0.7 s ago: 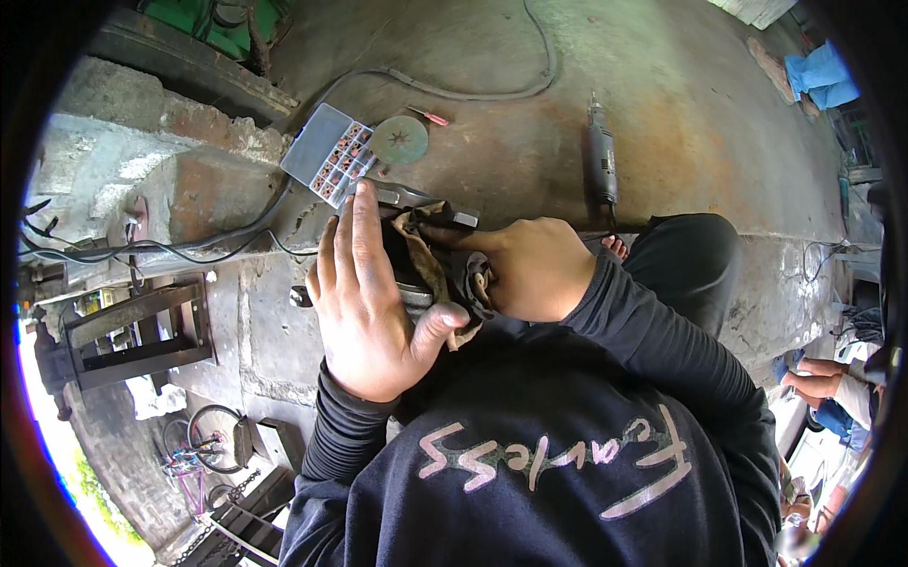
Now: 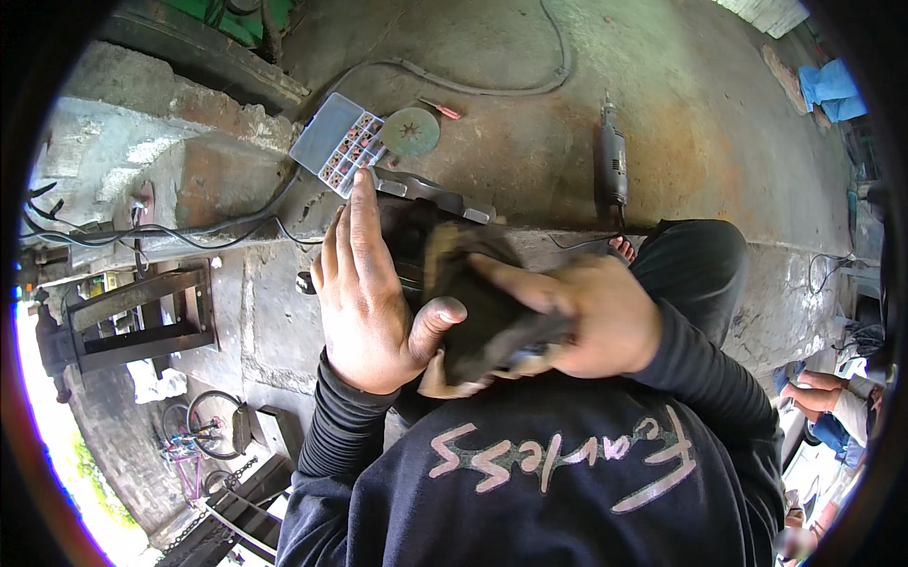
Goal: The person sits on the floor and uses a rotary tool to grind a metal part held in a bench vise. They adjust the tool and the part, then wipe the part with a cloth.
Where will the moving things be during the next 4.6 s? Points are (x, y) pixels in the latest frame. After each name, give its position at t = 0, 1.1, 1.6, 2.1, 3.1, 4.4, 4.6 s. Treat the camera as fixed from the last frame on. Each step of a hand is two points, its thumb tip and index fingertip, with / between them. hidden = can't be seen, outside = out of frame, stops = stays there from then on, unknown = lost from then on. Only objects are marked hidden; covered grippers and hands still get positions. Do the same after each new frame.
metal brake caliper housing: (411, 252) (403, 248) (411, 257) (436, 230) (819, 163) (735, 177) (738, 190)
dirty dark cloth rag: (482, 315) (496, 95) (496, 95) (496, 95) hidden hidden hidden
left hand: (480, 323)/(351, 178) (398, 386)/(357, 276) (449, 340)/(415, 278) (504, 325)/(485, 273) unknown
right hand: (520, 354)/(496, 258) (477, 251)/(454, 199) (452, 274)/(449, 202) (477, 253)/(475, 193) (724, 163)/(738, 77) (750, 225)/(826, 153) (747, 215)/(823, 149)

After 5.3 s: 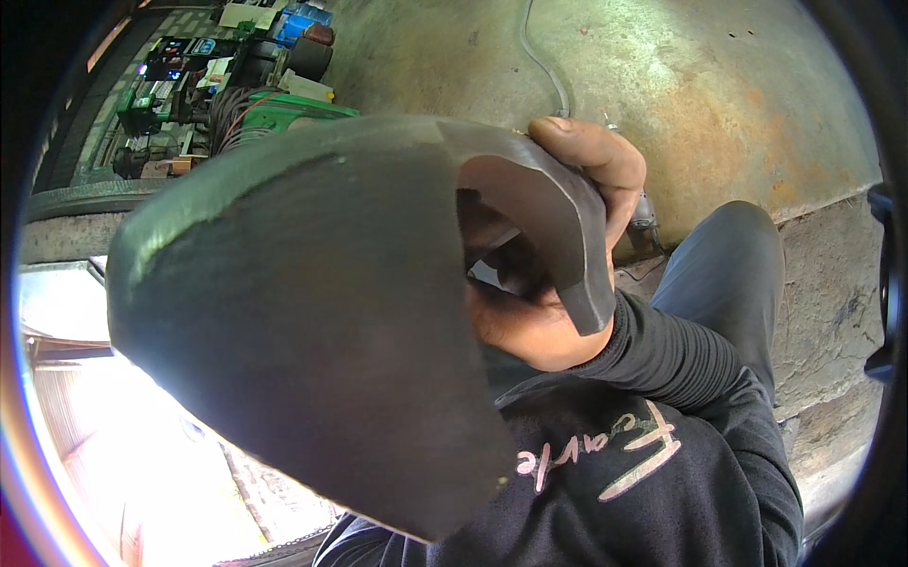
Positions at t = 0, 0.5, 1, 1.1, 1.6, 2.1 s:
metal brake caliper housing: (355, 305) (337, 330) (371, 271) (372, 271) (394, 248) (402, 261)
left hand: (302, 443)/(265, 321) (290, 433)/(254, 307) (326, 444)/(281, 301) (328, 455)/(279, 307) (350, 424)/(291, 303) (365, 432)/(315, 300)
right hand: (429, 286)/(518, 129) (433, 285)/(549, 115) (420, 271)/(544, 92) (421, 267)/(541, 95) (440, 268)/(521, 117) (438, 278)/(536, 119)

